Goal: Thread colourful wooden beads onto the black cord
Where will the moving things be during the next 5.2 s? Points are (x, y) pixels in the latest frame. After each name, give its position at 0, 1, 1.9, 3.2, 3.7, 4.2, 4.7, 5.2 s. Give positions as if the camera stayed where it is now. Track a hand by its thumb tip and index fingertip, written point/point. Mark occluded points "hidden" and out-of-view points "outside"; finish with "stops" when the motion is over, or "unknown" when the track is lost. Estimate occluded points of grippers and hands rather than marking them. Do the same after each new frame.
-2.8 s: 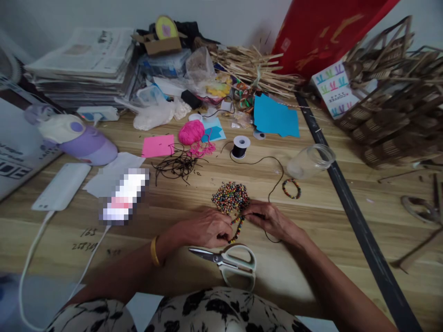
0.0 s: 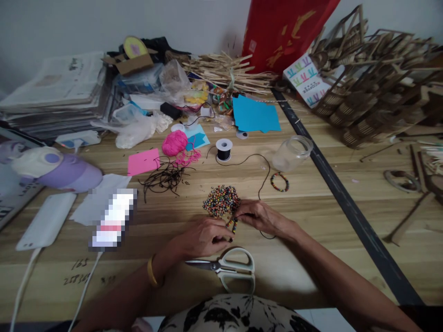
black cord strung with colourful beads: (233, 231) (233, 234) (232, 233) (225, 241) (228, 242) (230, 240) (228, 241) (231, 236)
left hand: (229, 243)/(233, 243) (231, 239)/(236, 237) (231, 237)/(234, 238) (233, 227)/(230, 228) (233, 229)/(232, 230) (234, 231)/(231, 232) (230, 226)/(230, 230) (227, 223)/(226, 227)
right hand: (238, 218)/(236, 223) (238, 217)/(237, 224) (238, 217)/(236, 223) (233, 225)/(233, 230) (232, 227)/(239, 234) (229, 226)/(240, 235) (234, 225)/(235, 225) (250, 220)/(232, 224)

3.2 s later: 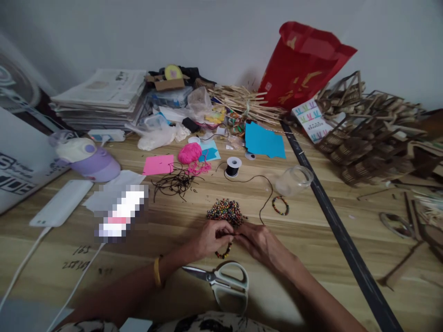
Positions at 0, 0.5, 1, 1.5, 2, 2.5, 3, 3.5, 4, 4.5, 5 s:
right hand: (235, 236)/(234, 242) (236, 238)/(240, 246) (232, 236)/(240, 248) (236, 237)/(236, 238) (251, 235)/(234, 236) (235, 244)/(226, 242) (237, 235)/(232, 236) (236, 243)/(229, 242) (230, 255)/(224, 249) (234, 242)/(228, 240) (243, 229)/(239, 231)

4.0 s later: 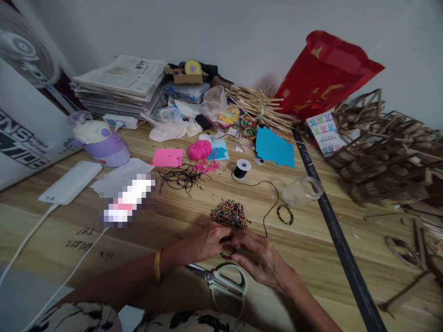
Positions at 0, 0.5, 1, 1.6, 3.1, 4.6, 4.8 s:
black cord strung with colourful beads: (227, 255) (230, 254) (235, 253) (239, 256) (237, 253) (243, 250) (245, 252)
left hand: (237, 244)/(231, 249) (232, 240)/(232, 245) (247, 241)/(239, 247) (242, 244)/(237, 251) (244, 237)/(241, 242) (242, 243)/(239, 247) (243, 244)/(241, 249)
right hand: (234, 257)/(229, 250) (240, 245)/(233, 242) (249, 232)/(245, 234) (248, 236)/(243, 234) (249, 242)/(244, 244) (245, 245)/(240, 244) (245, 249)/(239, 247)

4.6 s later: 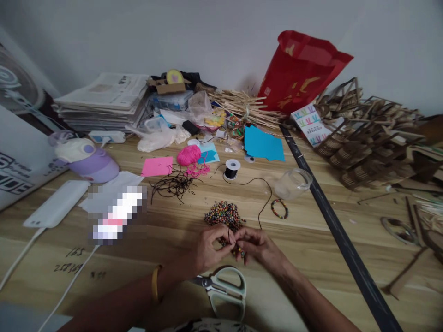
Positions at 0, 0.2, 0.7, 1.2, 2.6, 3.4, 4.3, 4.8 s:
black cord strung with colourful beads: (237, 251) (238, 252) (240, 250) (239, 251) (227, 257) (229, 255) (231, 252) (228, 261)
right hand: (238, 245)/(234, 245) (238, 250)/(233, 248) (240, 242)/(241, 243) (240, 243)/(243, 246) (242, 251)/(239, 253) (242, 249)/(237, 251) (244, 248)/(238, 248) (242, 253)/(233, 250)

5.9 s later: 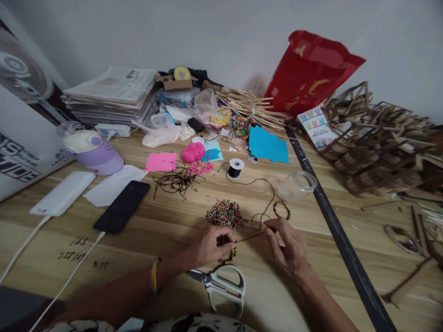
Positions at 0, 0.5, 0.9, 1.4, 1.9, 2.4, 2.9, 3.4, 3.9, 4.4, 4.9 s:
right hand: (268, 232)/(263, 230) (269, 224)/(271, 227) (242, 244)/(239, 238) (241, 248)/(232, 246) (242, 247)/(230, 244) (239, 248)/(231, 244) (239, 249)/(231, 244) (239, 244)/(234, 245) (238, 242)/(237, 247) stops

